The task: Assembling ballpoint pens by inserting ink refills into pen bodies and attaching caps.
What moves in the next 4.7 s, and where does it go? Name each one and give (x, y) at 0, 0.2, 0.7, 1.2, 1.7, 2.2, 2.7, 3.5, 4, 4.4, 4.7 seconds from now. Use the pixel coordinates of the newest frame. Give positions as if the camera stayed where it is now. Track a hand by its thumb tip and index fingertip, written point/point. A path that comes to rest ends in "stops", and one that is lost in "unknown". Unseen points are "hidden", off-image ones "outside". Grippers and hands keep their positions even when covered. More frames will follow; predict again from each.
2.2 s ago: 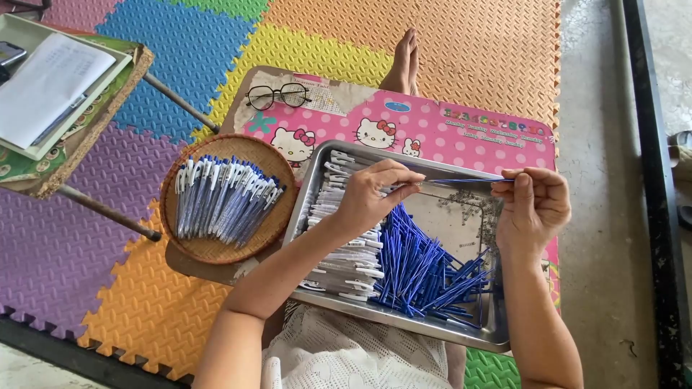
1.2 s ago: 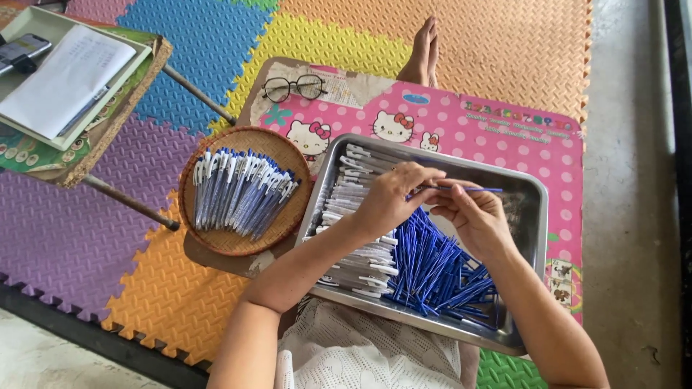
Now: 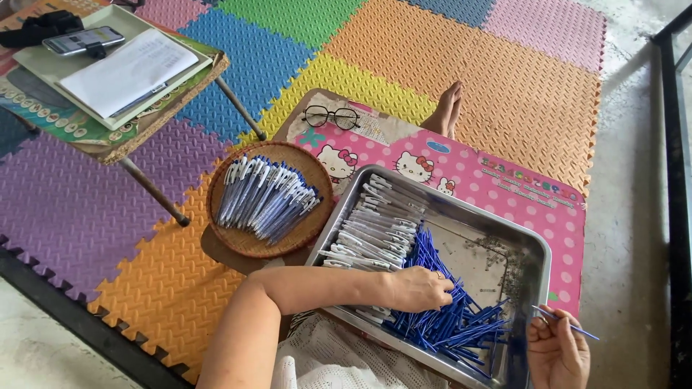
blue ink refill: (566, 323) (560, 322) (560, 324) (562, 324) (561, 328) (551, 322) (556, 330) (559, 332) (562, 331) (559, 325) (548, 308)
left hand: (437, 303)/(434, 299) (432, 308)/(434, 310) (417, 326)/(416, 330) (421, 326)/(419, 327) (409, 250)/(428, 250) (414, 251)/(415, 253) (418, 271)/(412, 246) (435, 285)/(436, 280) (379, 191)/(391, 186) (392, 190)/(396, 190) (408, 190)/(405, 175)
right hand: (565, 323)/(556, 310) (560, 323)/(552, 310) (559, 322)/(551, 308) (563, 325)/(554, 311) (554, 326)/(549, 315) (537, 319)/(537, 308) (542, 327)/(539, 314) (548, 329)/(542, 316) (550, 328)/(548, 315) (547, 322)/(544, 309) (522, 293)/(527, 289)

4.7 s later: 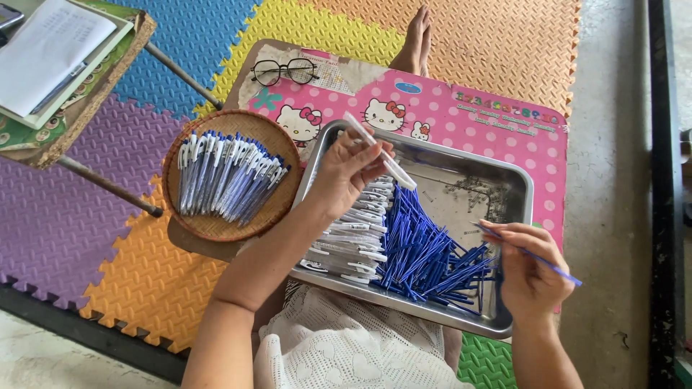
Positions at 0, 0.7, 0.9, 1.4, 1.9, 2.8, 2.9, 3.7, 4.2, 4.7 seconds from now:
blue ink refill: (530, 254) (492, 222) (500, 178) (452, 187) hidden hidden hidden hidden hidden hidden
clear pen barrel with white clip: (379, 151) (404, 179) (432, 191) (435, 202) (386, 156) (401, 163) (399, 164) (413, 180) (420, 184) (423, 188)
left hand: (375, 151)/(370, 134) (396, 176)/(391, 168) (431, 206)/(420, 187) (422, 214)/(436, 211) (391, 166)/(399, 156) (404, 173)/(412, 166) (403, 174)/(411, 166) (410, 195)/(414, 180) (410, 197)/(424, 186) (409, 198)/(430, 195)
right hand: (504, 242)/(508, 238) (467, 209)/(460, 207) (489, 180)/(473, 174) (478, 187)/(462, 173) (427, 210)/(426, 206) (416, 204)/(418, 200) (420, 202)/(422, 199) (497, 155)/(498, 154) (490, 156)/(493, 153) (485, 159)/(482, 152)

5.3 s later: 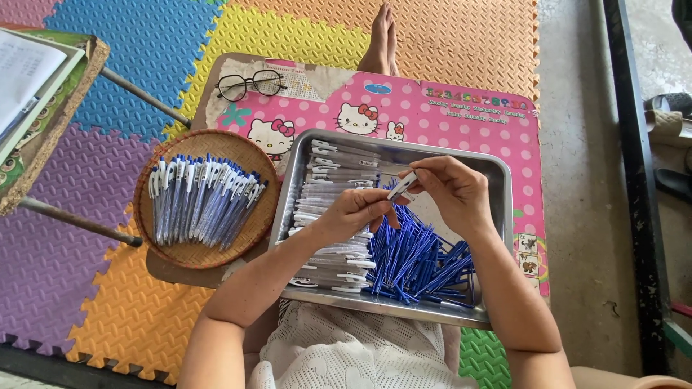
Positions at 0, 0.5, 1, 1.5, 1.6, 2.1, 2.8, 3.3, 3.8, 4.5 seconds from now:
clear pen barrel with white clip: (397, 189) (402, 179) (402, 187) (409, 176) (410, 174) (403, 181) (407, 172) (215, 171) hidden hidden
blue pen clicker cap: (415, 173) (417, 163) (427, 169) (429, 154) (432, 153) (430, 167) (433, 151) hidden hidden hidden
left hand: (383, 204)/(402, 200) (389, 211)/(398, 193) (387, 206)/(396, 194) (391, 200)/(404, 186) (391, 200)/(403, 186) (386, 195)/(398, 182) (387, 195)/(398, 173) (208, 190)/(205, 177) (205, 200)/(198, 183) (285, 287)/(276, 274)
right hand: (424, 175)/(415, 167) (389, 190)/(387, 161) (443, 158)/(397, 179) (400, 186)/(398, 159) (400, 184)/(399, 161) (437, 163)/(396, 168) (399, 184)/(410, 137) (414, 179)/(413, 133) (425, 174)/(424, 128) (421, 202)/(411, 187)

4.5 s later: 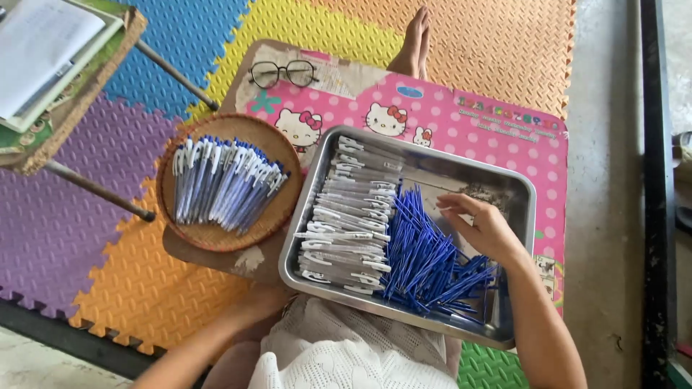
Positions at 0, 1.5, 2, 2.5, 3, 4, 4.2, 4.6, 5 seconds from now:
blue ink refill: hidden hidden (573, 184) (535, 215) (502, 225) (503, 195) (502, 198) (533, 233) (488, 287)
clear pen barrel with white clip: hidden hidden hidden hidden hidden hidden (366, 243) (413, 219) (395, 185)
left hand: (300, 283)/(290, 268) (302, 314)/(316, 304) (434, 210)/(433, 202) (445, 219)/(446, 209) (432, 219)/(436, 214) (375, 257)/(378, 254) (380, 245)/(384, 244) (414, 167)/(422, 153) (362, 144)/(363, 142)
right hand: (448, 215)/(439, 199) (477, 200)/(481, 187) (555, 192)/(557, 181) (523, 220)/(531, 210) (486, 223)/(499, 221) (508, 199)/(501, 189) (507, 201)/(500, 192) (526, 234)/(526, 229) (458, 254)/(456, 253)

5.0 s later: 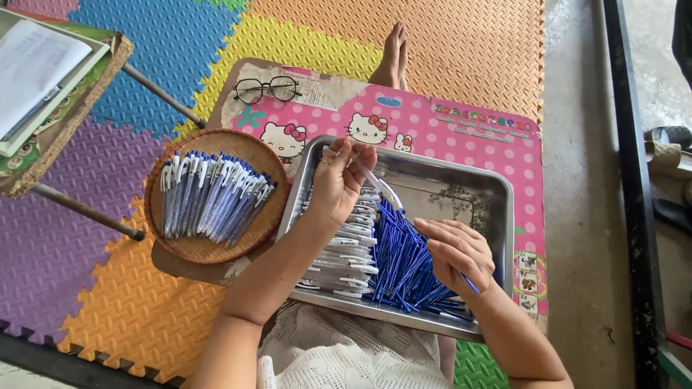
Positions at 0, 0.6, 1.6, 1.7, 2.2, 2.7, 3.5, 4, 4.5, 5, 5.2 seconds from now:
blue ink refill: (460, 272) (530, 178) hidden hidden hidden hidden hidden hidden hidden hidden hidden
clear pen barrel with white clip: (375, 182) (449, 206) (360, 129) (361, 131) (368, 134) (369, 134) (370, 136) (373, 142) (404, 159) (428, 201) (427, 202)
blue pen clicker cap: hidden hidden hidden hidden hidden hidden hidden (396, 197) (422, 192) (488, 182) (485, 184)
left hand: (341, 143)/(342, 142) (413, 217)/(426, 201) (368, 153)/(369, 135) (369, 155)/(371, 137) (372, 160)/(375, 144) (375, 162)/(377, 142) (375, 163)/(377, 146) (375, 166)/(378, 150) (399, 192)/(401, 171) (400, 221)/(418, 208) (399, 221)/(418, 210)
right hand: (432, 243)/(428, 241) (513, 188)/(557, 157) (427, 209)/(424, 200) (419, 214)/(417, 208) (405, 213)/(405, 195) (395, 209)/(395, 194) (402, 209)/(399, 203) (393, 202)/(394, 193) (414, 198)/(415, 187) (501, 183)/(501, 169) (495, 184)/(496, 169)

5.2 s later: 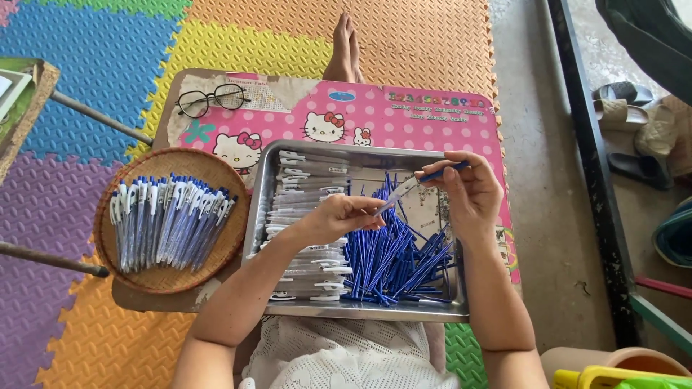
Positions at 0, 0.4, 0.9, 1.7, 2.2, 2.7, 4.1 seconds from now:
clear pen barrel with white clip: (394, 197) (395, 203) (398, 202) (402, 192) (405, 194) (396, 190) (407, 200)
blue pen clicker cap: (443, 172) (437, 177) (434, 175) (427, 168) (429, 168) (417, 163) hidden
left hand: (369, 219)/(386, 205) (371, 224)/(387, 208) (372, 225)/(390, 210) (373, 226)/(389, 207) (379, 228)/(394, 207) (378, 221)/(387, 199) (384, 223)/(395, 204)
right hand: (452, 170)/(452, 155) (441, 174)/(440, 158) (457, 163)/(430, 157) (445, 169)/(434, 157) (446, 169)/(428, 161) (389, 198)/(380, 174) (439, 185)/(412, 197)

